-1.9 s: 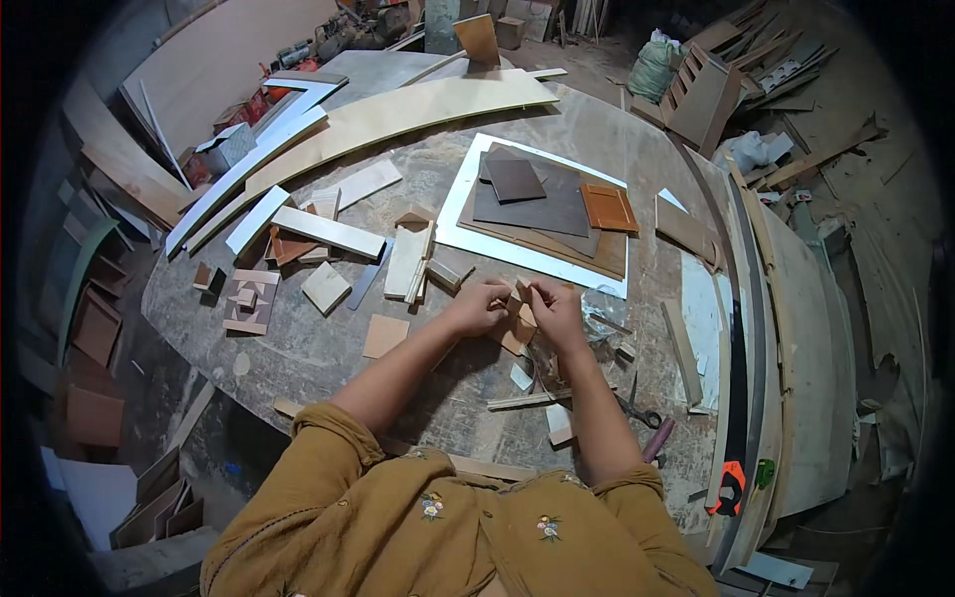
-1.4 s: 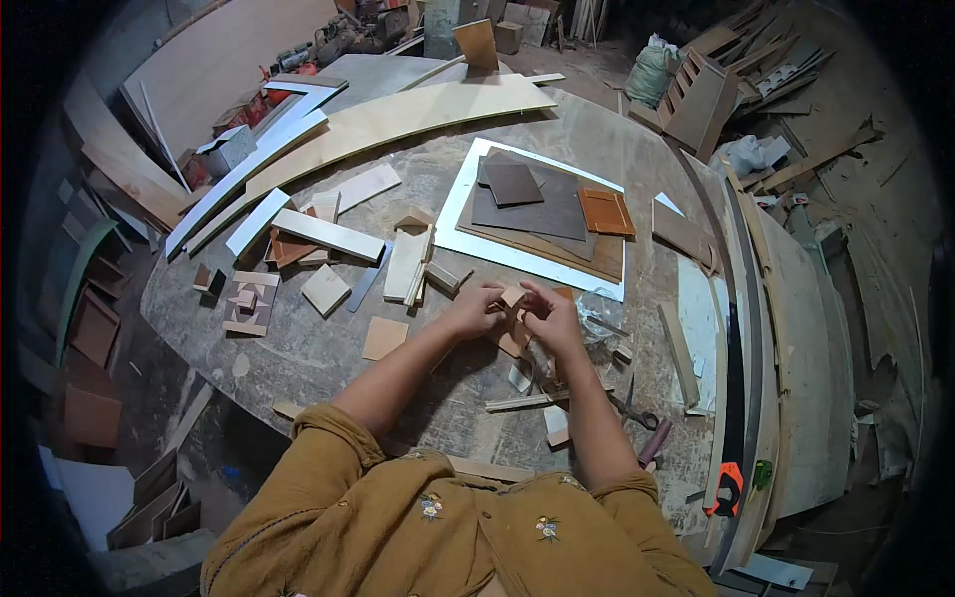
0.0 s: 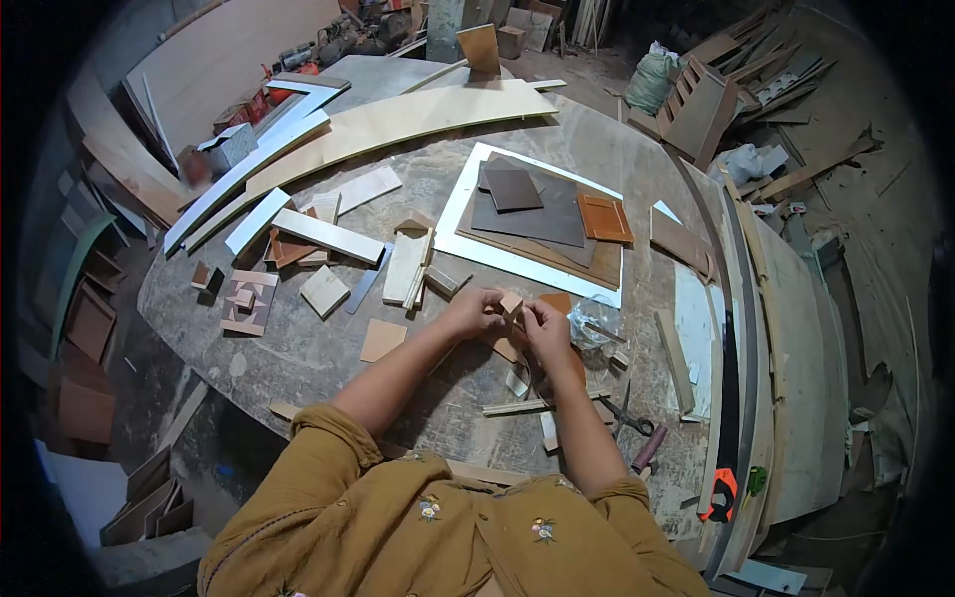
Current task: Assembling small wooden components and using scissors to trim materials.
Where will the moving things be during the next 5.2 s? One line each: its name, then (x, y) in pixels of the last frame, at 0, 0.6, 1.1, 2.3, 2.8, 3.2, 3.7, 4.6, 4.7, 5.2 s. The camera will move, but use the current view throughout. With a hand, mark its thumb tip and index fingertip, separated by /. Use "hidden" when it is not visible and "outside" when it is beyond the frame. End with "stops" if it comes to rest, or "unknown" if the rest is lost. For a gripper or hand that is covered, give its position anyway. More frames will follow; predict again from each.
thin pale veneer strip: (512, 304) (515, 301) (530, 303) (535, 311) (533, 305) (531, 306) (528, 308) (531, 306) (531, 307) (515, 319)
right hand: (525, 309)/(521, 308) (515, 314)/(524, 308) (527, 316)/(534, 308) (539, 326)/(540, 307) (524, 320)/(532, 302) (540, 309)/(532, 298) (527, 317)/(526, 302) (523, 306)/(528, 297) stops

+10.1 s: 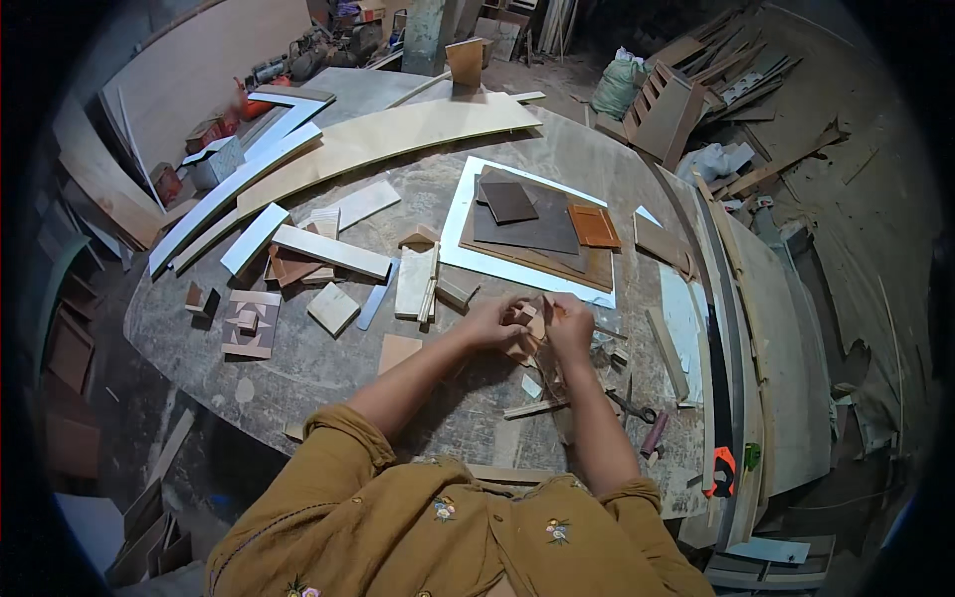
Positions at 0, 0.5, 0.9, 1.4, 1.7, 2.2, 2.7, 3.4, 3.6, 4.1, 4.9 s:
thin pale veneer strip: (539, 310) (587, 310) (603, 379) (595, 413) (594, 402) (613, 362) (563, 377) (587, 382) (590, 385) (601, 391) (613, 432)
black-handled scissors: (631, 407) (631, 407) (631, 407) (631, 407) (631, 407) (624, 412) (629, 416) (599, 431) (602, 430) (610, 434) (659, 419)
maroon sandpaper roll: (654, 433) (654, 433) (654, 433) (654, 433) (653, 431) hidden hidden (674, 464) stops
left hand: (523, 329)/(530, 301) (534, 293)/(543, 286) (569, 397)/(566, 406) (573, 425)/(567, 433) (571, 413)/(571, 418) (595, 378)/(599, 382) (551, 389)/(554, 397) (572, 392)/(572, 402) (574, 395)/(573, 405) (587, 398)/(584, 408) (608, 439)/(603, 444)
right hand: (545, 300)/(549, 298) (602, 309)/(598, 321) (602, 377)/(591, 389) (649, 422)/(640, 424) (648, 434)/(660, 426) (620, 435)/(634, 404) (630, 430)/(635, 416) (597, 450)/(595, 425) (591, 451)/(593, 424) (598, 455)/(596, 426) (622, 435)/(638, 414)

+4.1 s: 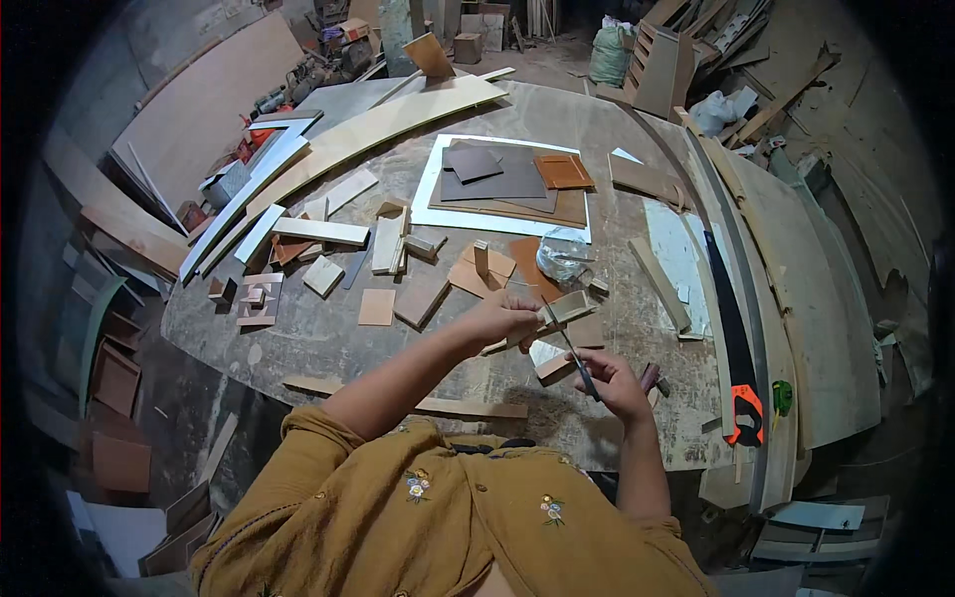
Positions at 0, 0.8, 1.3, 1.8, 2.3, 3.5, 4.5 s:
thin pale veneer strip: (558, 310) (579, 354) (567, 320) (556, 319) (521, 290) stops
black-handled scissors: (575, 355) (629, 331) (626, 314) (609, 312) (563, 353) stops
left hand: (543, 318)/(543, 330) (572, 361)/(571, 369) (546, 293)/(546, 313) (535, 297)/(542, 310) (504, 272)/(514, 284) (510, 284)/(517, 296) (519, 293)/(519, 301)
right hand: (574, 386)/(571, 355) (590, 356)/(607, 334) (582, 337)/(602, 321) (571, 331)/(588, 319) (556, 389)/(564, 358) stops

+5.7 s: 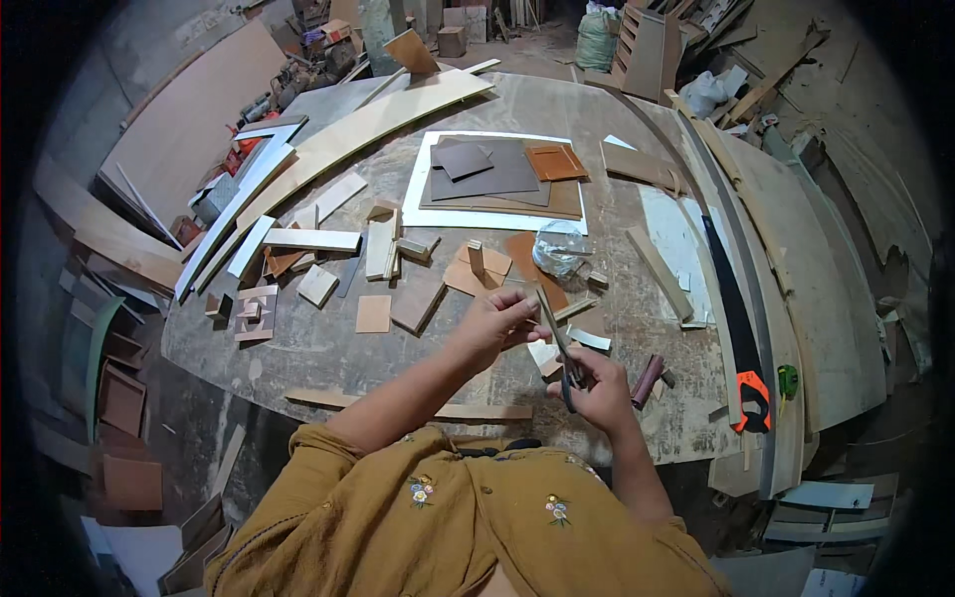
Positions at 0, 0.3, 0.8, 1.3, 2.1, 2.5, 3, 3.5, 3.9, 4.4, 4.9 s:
thin pale veneer strip: (537, 303) (539, 299) (539, 300) (546, 309) (556, 311) (567, 301) (572, 283) (550, 244) (538, 297) hidden hidden
black-handled scissors: (563, 354) (564, 351) (565, 350) (565, 351) (573, 344) (580, 328) (596, 330) (642, 327) (662, 334) stops
left hand: (532, 299)/(534, 307) (535, 296)/(535, 306) (540, 301)/(539, 312) (546, 307)/(542, 321) (557, 307)/(556, 318) (567, 297)/(564, 313) (570, 275)/(567, 291) (537, 230)/(541, 242) (533, 280)/(536, 292) (539, 293)/(534, 295) (543, 293)/(540, 293)
right hand: (551, 387)/(563, 359) (551, 384)/(563, 356) (554, 383)/(563, 356) (550, 384)/(564, 355) (553, 373)/(564, 342) (558, 356)/(570, 332) (573, 329)/(588, 319) (636, 348)/(662, 328) (606, 272)/(615, 252) (581, 260)/(585, 253) (572, 252)/(577, 256)

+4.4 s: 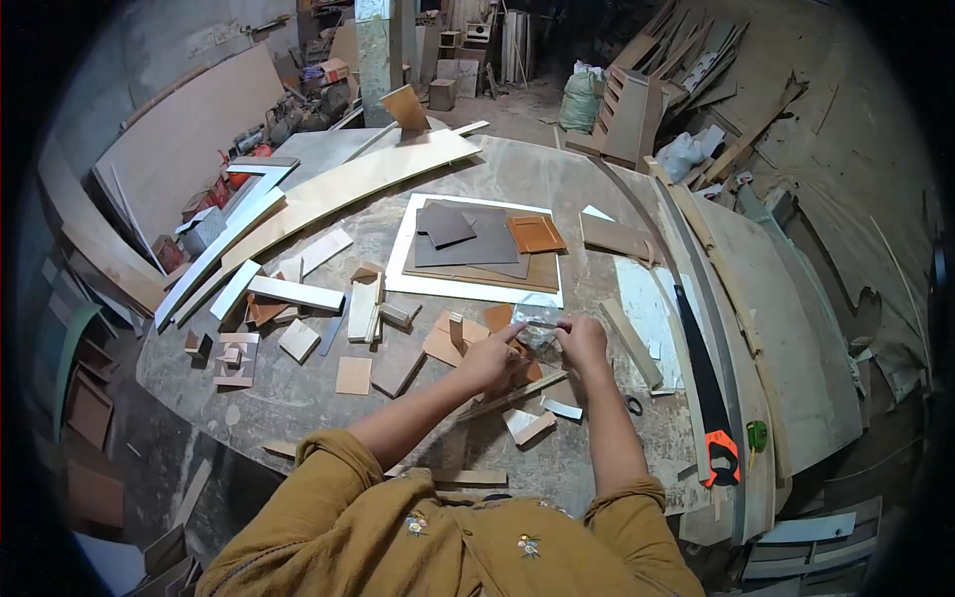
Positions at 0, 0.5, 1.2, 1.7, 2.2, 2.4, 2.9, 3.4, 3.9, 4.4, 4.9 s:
flat wooden glue spreader stick: (548, 325) (543, 327) (554, 326) (554, 330) (550, 341) (551, 343) (556, 343) (560, 342) (552, 350) (551, 348) (550, 385)
left hand: (515, 363)/(509, 365) (519, 363)/(515, 362) (507, 360)/(499, 359) (509, 363)/(507, 357) (512, 358)/(509, 354) (511, 358)/(508, 354) (510, 355)/(514, 347) (516, 338)/(514, 352) (514, 331)/(521, 343) (509, 329)/(515, 329) (513, 343)/(531, 328)
right hand: (556, 331)/(560, 324) (548, 324)/(552, 327) (565, 328)/(560, 337) (566, 328)/(564, 339) (562, 345)/(560, 350) (562, 347)/(560, 350) (566, 346)/(561, 350) (591, 353)/(580, 350) (582, 366)/(580, 344) (594, 331)/(588, 339) (595, 346)/(586, 356)

